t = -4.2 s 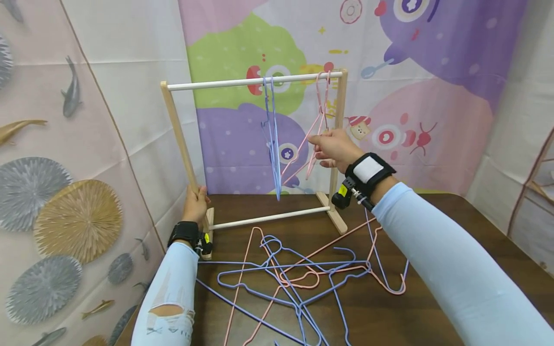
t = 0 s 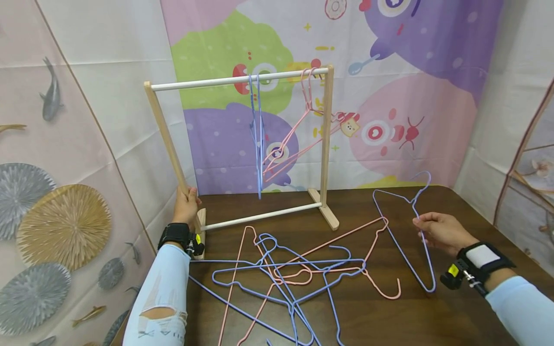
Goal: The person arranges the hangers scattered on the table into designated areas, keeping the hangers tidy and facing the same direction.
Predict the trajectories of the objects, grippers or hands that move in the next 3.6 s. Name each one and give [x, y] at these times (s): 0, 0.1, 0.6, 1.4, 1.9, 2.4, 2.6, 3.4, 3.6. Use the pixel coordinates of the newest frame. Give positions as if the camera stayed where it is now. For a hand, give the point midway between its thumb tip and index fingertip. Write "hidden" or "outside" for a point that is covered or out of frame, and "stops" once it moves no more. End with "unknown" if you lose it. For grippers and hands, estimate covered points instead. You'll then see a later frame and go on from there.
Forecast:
blue wire hanger: [407, 229] [410, 229] [414, 226] [342, 250] [272, 248] [256, 153] [257, 137] [249, 140] [252, 142]
right hand: [402, 220] [404, 219] [400, 213] [334, 229] [267, 225] [247, 134] [246, 115] [243, 132] [248, 136]

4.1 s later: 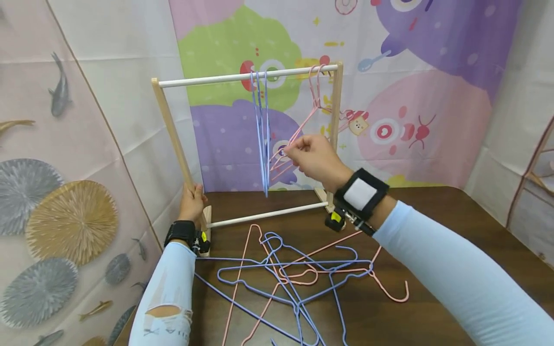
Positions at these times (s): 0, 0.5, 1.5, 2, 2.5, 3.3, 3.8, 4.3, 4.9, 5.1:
blue wire hanger: [294, 279] [294, 279] [294, 279] [301, 275] [309, 269] [300, 244] [279, 233] [260, 209] [259, 153] [254, 142]
right hand: [284, 154] [303, 242] [339, 268] [348, 263] [357, 256] [351, 255] [313, 270] [278, 256] [259, 181] [254, 166]

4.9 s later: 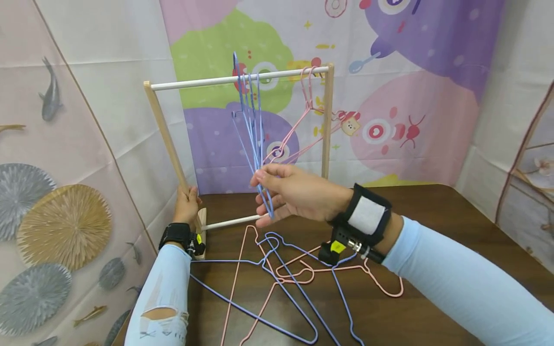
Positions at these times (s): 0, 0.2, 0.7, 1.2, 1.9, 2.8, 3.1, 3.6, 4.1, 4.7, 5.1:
blue wire hanger: [253, 154] [247, 143] stops
blue wire hanger: [317, 284] [317, 284] [317, 284] [317, 284] [317, 284] [317, 284] [319, 286] [317, 285] [324, 269] [323, 254] [330, 244]
right hand: [252, 181] [247, 167] [245, 154] [248, 160] [279, 176] [330, 288] [338, 317] [335, 306] [348, 297] [361, 287] [357, 274]

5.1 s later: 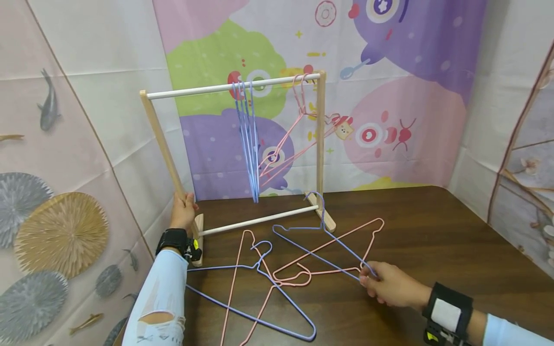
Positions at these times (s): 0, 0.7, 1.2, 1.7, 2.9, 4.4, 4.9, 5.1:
blue wire hanger: [324, 245] [315, 245] [287, 242] [241, 227] [245, 144] [241, 151] stops
right hand: [353, 275] [341, 265] [316, 262] [280, 251] [245, 157] [253, 190] [266, 207] [269, 224]

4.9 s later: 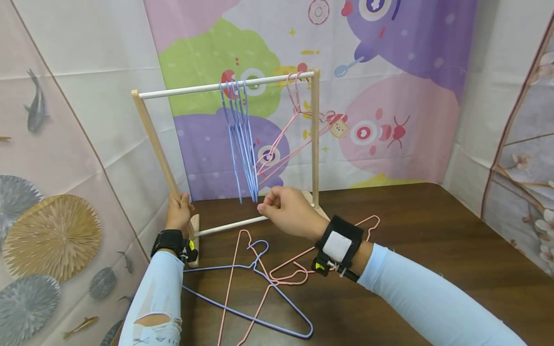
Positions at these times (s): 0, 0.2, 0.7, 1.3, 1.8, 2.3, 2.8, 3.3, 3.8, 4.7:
blue wire hanger: [247, 290] [247, 290] [247, 290] [246, 291] [258, 283] [267, 272] [288, 252] [264, 285] [243, 245] [226, 157]
right hand: [261, 207] [264, 223] [271, 269] [283, 294] [293, 283] [298, 261] [302, 256] [283, 305] [252, 262] [231, 166]

